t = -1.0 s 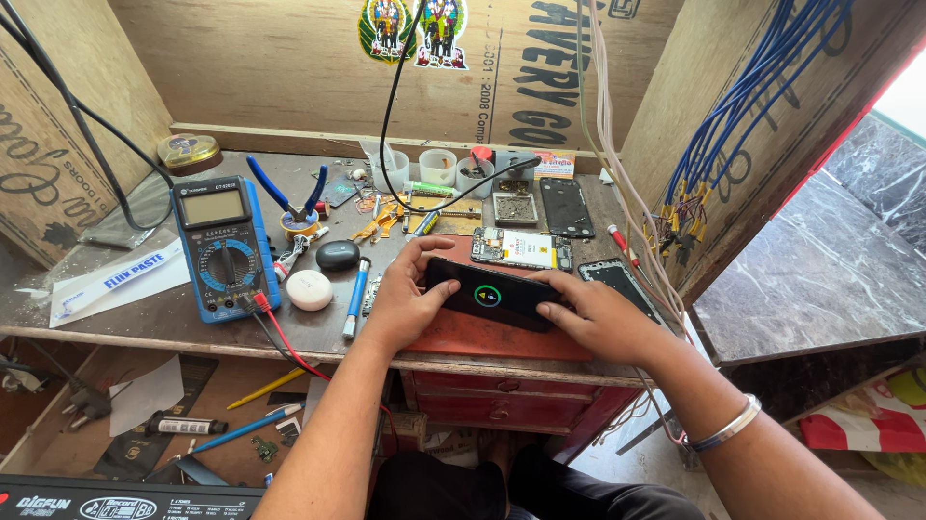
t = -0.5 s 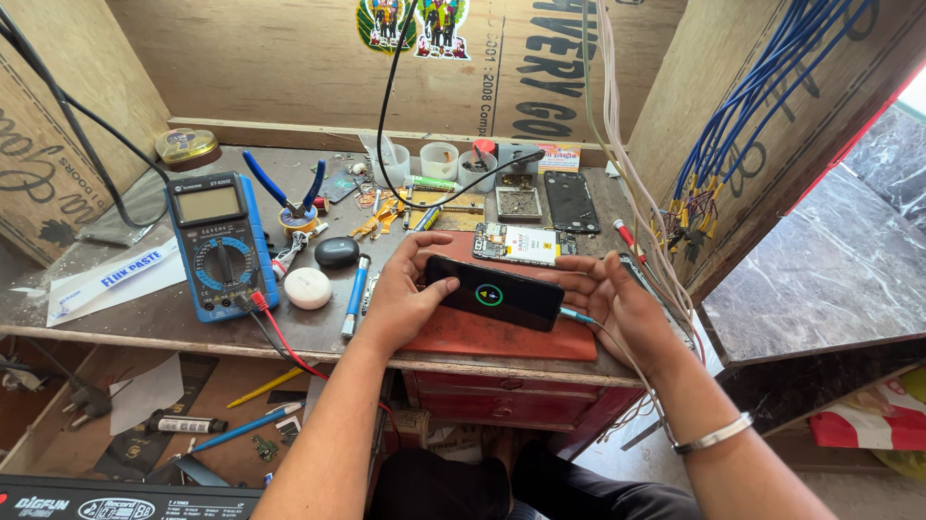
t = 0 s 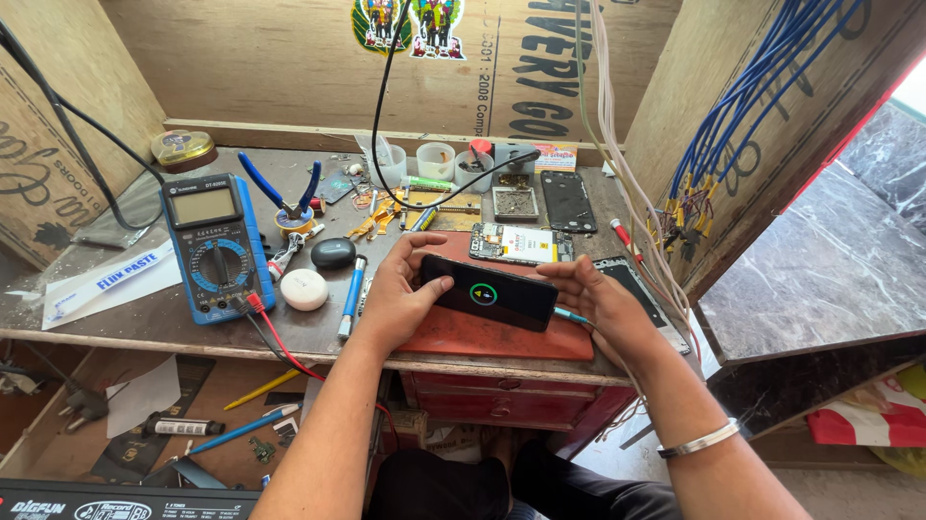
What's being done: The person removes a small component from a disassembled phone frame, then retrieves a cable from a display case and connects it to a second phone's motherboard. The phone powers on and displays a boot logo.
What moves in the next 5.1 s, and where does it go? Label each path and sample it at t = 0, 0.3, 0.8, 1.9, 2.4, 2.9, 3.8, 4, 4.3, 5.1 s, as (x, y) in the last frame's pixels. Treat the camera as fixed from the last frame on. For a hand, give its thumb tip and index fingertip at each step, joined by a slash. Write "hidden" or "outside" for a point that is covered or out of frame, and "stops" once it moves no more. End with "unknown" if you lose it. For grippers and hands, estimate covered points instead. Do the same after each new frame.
left hand: (452, 284)/(445, 240) (450, 285)/(445, 245) (450, 285)/(445, 246) (449, 284)/(444, 247) (449, 285)/(444, 247) (448, 285)/(443, 247) (455, 293)/(447, 255) (454, 292)/(443, 257) (455, 294)/(447, 259) (457, 300)/(455, 256)
right hand: (587, 258)/(543, 272) (609, 266)/(553, 271) (604, 269)/(551, 274) (598, 273)/(551, 273) (573, 286)/(550, 275) (568, 291)/(549, 275) (557, 302)/(542, 280) stops

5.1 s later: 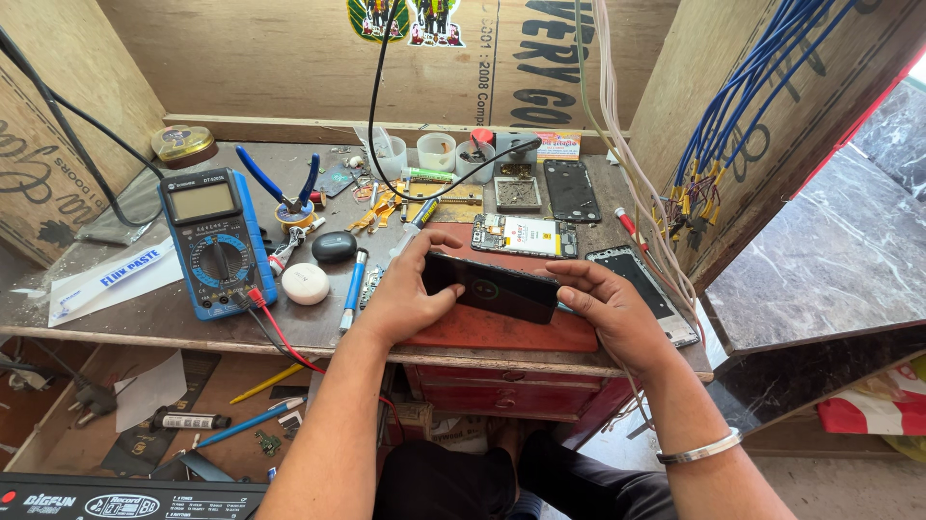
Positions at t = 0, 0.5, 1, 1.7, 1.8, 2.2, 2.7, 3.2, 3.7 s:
black smartphone with open back: (491, 289) (490, 288) (480, 306) (497, 297) stops
left hand: (460, 292)/(457, 248) (458, 295)/(447, 260) (448, 290)/(441, 275) (461, 301)/(456, 265) (465, 302)/(454, 266) (467, 302)/(452, 267) (466, 302)/(453, 269) (465, 304)/(454, 260) (466, 304)/(450, 270)
right hand: (562, 292)/(547, 269) (559, 297)/(545, 270) (541, 357)/(529, 320) (564, 319)/(546, 283) (566, 308)/(547, 279) (570, 302)/(550, 274) stops

